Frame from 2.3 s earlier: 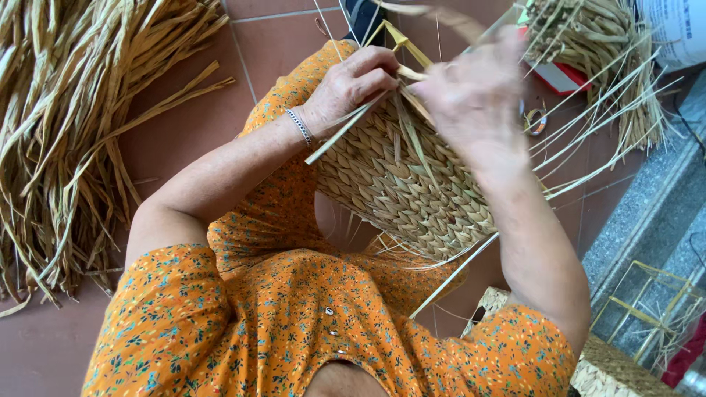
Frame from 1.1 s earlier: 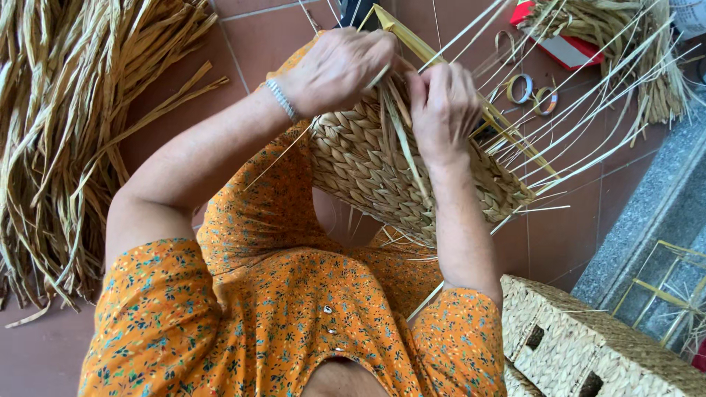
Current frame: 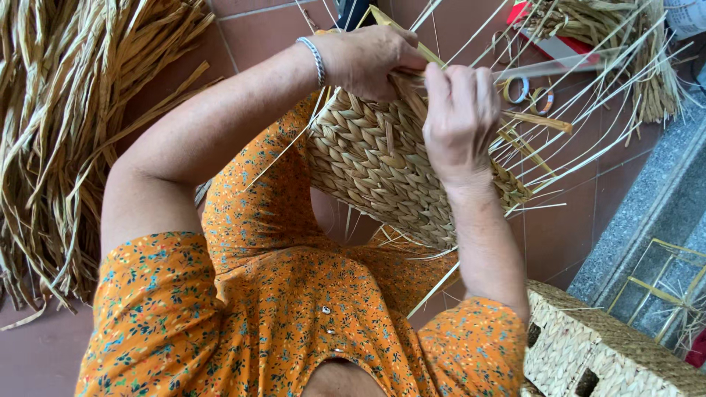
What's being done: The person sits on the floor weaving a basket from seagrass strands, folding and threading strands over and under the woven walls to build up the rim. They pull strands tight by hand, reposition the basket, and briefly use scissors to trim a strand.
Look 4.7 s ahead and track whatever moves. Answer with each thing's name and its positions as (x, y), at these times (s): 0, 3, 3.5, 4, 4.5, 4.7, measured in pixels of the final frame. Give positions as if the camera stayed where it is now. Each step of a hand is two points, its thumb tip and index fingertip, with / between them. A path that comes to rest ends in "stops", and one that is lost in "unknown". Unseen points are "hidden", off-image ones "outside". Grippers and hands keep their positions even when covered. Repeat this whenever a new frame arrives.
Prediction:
partly woven seagrass basket: (403, 165) (415, 152) stops
dark iron scissors: hidden hidden (389, 231) (260, 175) (253, 176) (255, 175)
long thin pale strip: hidden hidden (83, 170) (60, 179) (66, 179) (57, 179)
left hand: (403, 104)/(421, 82) (176, 81)/(185, 88) (191, 127)/(196, 124) (205, 136)/(209, 133) (203, 142)/(206, 142) (167, 144)/(169, 147)
right hand: (433, 79)/(436, 70) (472, 307)/(480, 303) (425, 246)/(387, 208) (268, 177)/(250, 169) (247, 183)/(245, 185) (245, 186)/(243, 180)

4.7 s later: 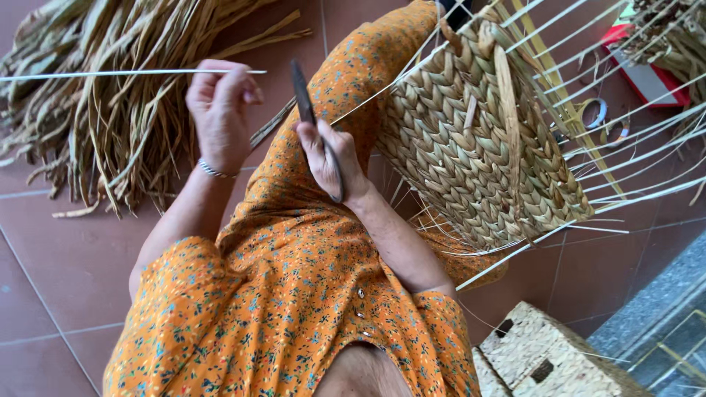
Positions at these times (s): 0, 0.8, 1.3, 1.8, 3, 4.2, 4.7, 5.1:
partly woven seagrass basket: (483, 138) (483, 138) (483, 138) (483, 138) (470, 161) (488, 147) (490, 139) (490, 139)
dark iron scissors: (312, 124) (495, 344) (377, 283) (408, 320) hidden hidden hidden hidden
long thin pale strip: (132, 73) (473, 156) (498, 267) (489, 292) hidden hidden hidden hidden
left hand: (239, 69)/(240, 72) (399, 197)/(425, 191) (412, 272)/(435, 266) (416, 322)/(429, 310) (485, 45)/(484, 37) unknown
right hand: (301, 130)/(298, 127) (499, 333)/(500, 321) (382, 273)/(377, 273) (464, 298)/(474, 289) (517, 116)/(531, 108) (585, 143)/(593, 137) (552, 107)/(560, 98) (445, 93)/(451, 84)

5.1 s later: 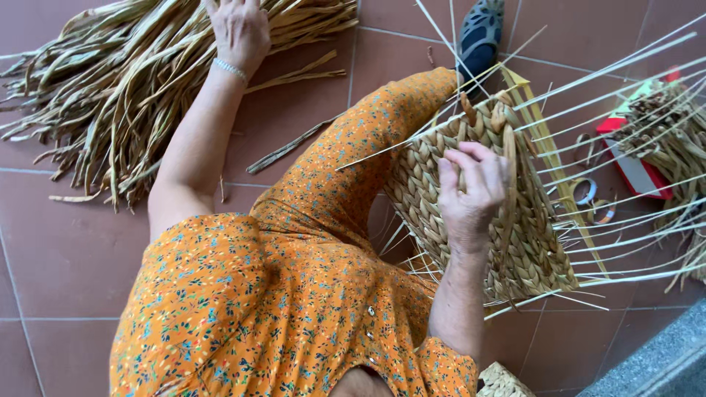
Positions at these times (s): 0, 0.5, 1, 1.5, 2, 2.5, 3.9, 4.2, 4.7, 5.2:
partly woven seagrass basket: (485, 210) (485, 210) (460, 218) (475, 222) (470, 219) (459, 224) (465, 225) (456, 221) (459, 227) (463, 228)
dried seagrass strand: hidden (424, 208) (564, 236) (484, 167) (497, 171) (512, 194) (508, 190) (492, 195) (516, 189) hidden
right hand: (443, 159)/(450, 153) (509, 207)/(503, 191) (564, 283)/(587, 279) (497, 149)/(507, 166) (488, 175)/(511, 179) (525, 215)/(536, 220) (503, 204)/(527, 211) (487, 207)/(506, 211) (543, 195)/(546, 204) (514, 188)/(528, 199)

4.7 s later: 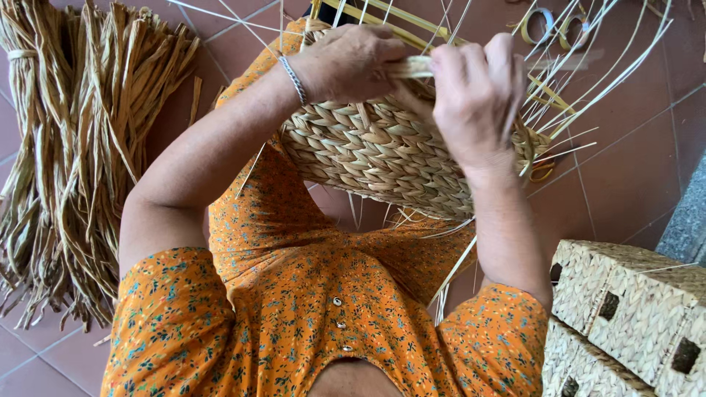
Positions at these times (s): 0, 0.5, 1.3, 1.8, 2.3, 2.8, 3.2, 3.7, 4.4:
left hand: (388, 90)/(408, 56) (382, 69)/(387, 56) (401, 62)/(401, 58) (396, 93)/(421, 69) (401, 84)/(406, 71) (411, 55)/(415, 2) (407, 72)/(408, 64) (412, 85)/(441, 72) (409, 105)/(421, 95)
right hand: (436, 56)/(445, 62) (419, 67)/(439, 68) (416, 108)/(428, 103) (439, 73)/(443, 67) (439, 77)/(454, 80) (455, 107)/(466, 118) (517, 148)/(537, 144) (445, 105)/(448, 101) (444, 78)/(459, 87)

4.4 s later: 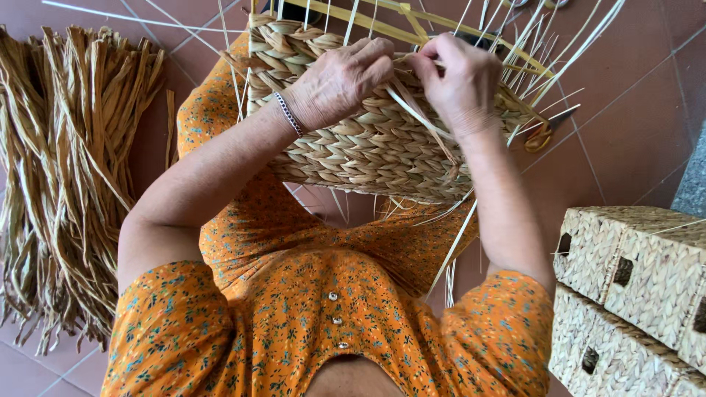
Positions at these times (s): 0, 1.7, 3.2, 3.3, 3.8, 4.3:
partly woven seagrass basket: (375, 127) (340, 100) (372, 130) stops
dried seagrass strand: hidden hidden hidden (590, 154) (310, 147) (383, 55)
left hand: (377, 87)/(387, 75) (75, 105)/(72, 105) (366, 64)/(366, 53) (368, 63)/(367, 57) (356, 95)/(362, 85) (375, 61)/(373, 54)
right hand: (410, 53)/(427, 61) (409, 79)/(407, 74) (618, 140)/(610, 145) (537, 110)/(533, 119) (391, 74)/(395, 70) (392, 71)/(393, 68)

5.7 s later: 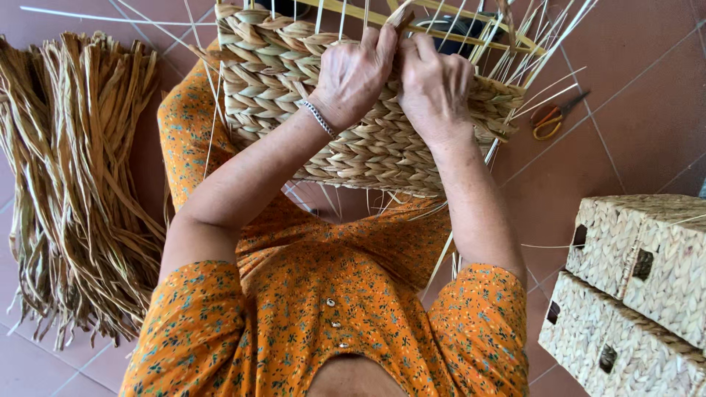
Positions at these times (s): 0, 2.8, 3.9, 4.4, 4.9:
partly woven seagrass basket: (364, 116) (394, 72) (364, 117) (360, 118) (356, 115)
dried seagrass strand: hidden hidden (518, 271) (492, 120) (427, 85)
left hand: (380, 51)/(385, 21) (20, 113)/(28, 114) (368, 82)/(393, 64) (365, 95)/(382, 75) (384, 68)/(400, 46)
right hand: (419, 55)/(413, 47) (543, 28)/(524, 39) (650, 122)/(660, 117) (419, 63)/(428, 70) (420, 94)/(438, 85)

